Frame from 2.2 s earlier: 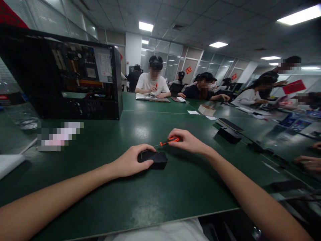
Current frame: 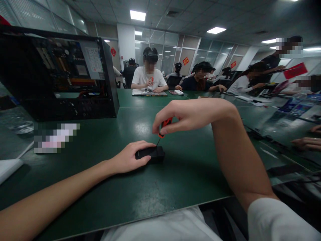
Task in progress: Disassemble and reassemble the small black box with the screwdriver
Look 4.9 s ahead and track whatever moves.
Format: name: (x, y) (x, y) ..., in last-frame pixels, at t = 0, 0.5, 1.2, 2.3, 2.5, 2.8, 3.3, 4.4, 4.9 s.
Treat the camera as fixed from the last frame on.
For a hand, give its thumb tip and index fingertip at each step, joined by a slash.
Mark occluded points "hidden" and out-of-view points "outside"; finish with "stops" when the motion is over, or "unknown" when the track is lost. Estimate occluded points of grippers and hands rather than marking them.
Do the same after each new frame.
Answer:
orange and black screwdriver: (162, 131) (162, 126) (159, 130) (152, 138) (152, 137) (154, 138) (156, 139) (156, 137) (155, 136)
left hand: (151, 157)/(157, 148) (152, 161)/(154, 146) (153, 160)/(154, 149) (153, 158)/(156, 149) (152, 163)/(155, 149) (153, 162)/(156, 148) (152, 161)/(156, 148) (152, 154)/(150, 158) (152, 155)/(151, 159)
right hand: (162, 134)/(157, 140) (162, 129)/(149, 126) (159, 131)/(146, 129) (150, 138)/(142, 142) (150, 137)/(143, 139) (153, 134)/(148, 141) (156, 136)/(152, 142) (156, 137)/(150, 132) (154, 136)/(155, 130)

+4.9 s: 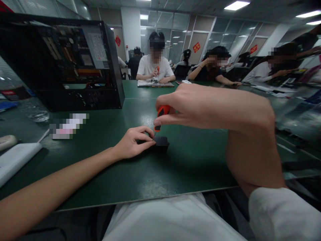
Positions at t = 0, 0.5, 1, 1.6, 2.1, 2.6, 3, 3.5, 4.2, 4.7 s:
orange and black screwdriver: (159, 124) (158, 127) (156, 127) (159, 127) (168, 131) (180, 129) (178, 126) (180, 125) (180, 127) (176, 137)
left hand: (155, 143)/(154, 147) (155, 144)/(157, 146) (156, 143)/(158, 146) (155, 143)/(158, 146) (163, 149)/(164, 141) stops
right hand: (157, 123)/(158, 118) (156, 121)/(160, 122) (159, 125)/(159, 129) (161, 128)/(161, 130) (175, 131)/(177, 137) (180, 128)/(183, 128) (182, 126)/(179, 132) (182, 127)/(179, 130) (178, 132)/(178, 132) (172, 138)/(176, 139)

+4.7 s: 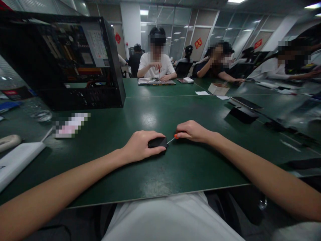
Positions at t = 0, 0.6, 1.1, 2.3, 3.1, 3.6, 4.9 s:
orange and black screwdriver: (178, 136) (175, 134) (171, 136) (169, 133) (168, 132) (166, 133) (174, 133)
flat black box cover: (156, 141) (156, 139) (155, 139) (155, 138) (155, 138) (155, 138) (139, 120)
left hand: (165, 149)/(165, 139) (162, 147)/(166, 136) (157, 147)/(156, 138) (158, 145)/(156, 136) (158, 145)/(156, 135) (159, 145)/(157, 135) (138, 113)/(145, 119)
right hand: (175, 137)/(178, 138) (172, 135)/(178, 137) (169, 137)/(172, 139) (170, 137)/(164, 134) (170, 137)/(163, 132) (166, 135)/(159, 135) (154, 147)/(150, 135)

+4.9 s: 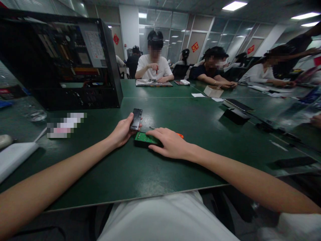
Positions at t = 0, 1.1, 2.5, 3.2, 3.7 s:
small black box with green circuit board: (147, 140) (255, 130) (257, 134) stops
flat black box cover: (136, 120) (147, 120) (214, 121) (265, 125) hidden
left hand: (135, 114)/(141, 119) (150, 129)/(148, 131) (154, 140)/(155, 139) (154, 141)/(155, 142) (154, 142)/(156, 143)
right hand: (149, 147)/(146, 135) (252, 131)/(259, 129) (212, 125)/(208, 120) (260, 126)/(259, 124) (252, 125)/(254, 124)

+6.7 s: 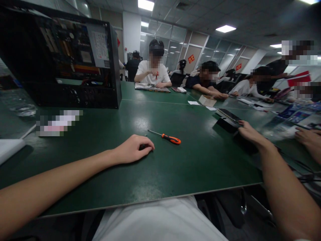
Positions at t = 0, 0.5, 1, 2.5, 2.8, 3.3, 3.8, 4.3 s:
orange and black screwdriver: (167, 137) (167, 137) (167, 137) (167, 136) (177, 123) (166, 116) (168, 117) (168, 119)
small black box: (227, 126) (227, 126) (229, 124) (152, 143) stops
left hand: (152, 149)/(155, 151) (151, 150)/(154, 152) (152, 149)/(155, 151) (154, 146)/(155, 137) stops
right hand: (231, 125)/(233, 122) (241, 128)/(234, 120) (228, 126)/(234, 128) (168, 142)/(163, 133) (178, 122)/(179, 117) (162, 112)/(165, 109) (166, 113)/(165, 114) (168, 115)/(161, 117)

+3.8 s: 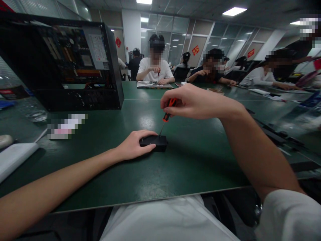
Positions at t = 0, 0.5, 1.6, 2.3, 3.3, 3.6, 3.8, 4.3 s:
orange and black screwdriver: (167, 116) (167, 118) (169, 113) (168, 114) (167, 111) (168, 102) (181, 97) (167, 116)
right hand: (165, 112)/(164, 113) (166, 114)/(160, 116) (162, 104)/(164, 104) (157, 103)/(165, 104) (161, 100)/(167, 103) (162, 102)/(168, 102) (171, 84)/(176, 90) (157, 106)/(163, 108)

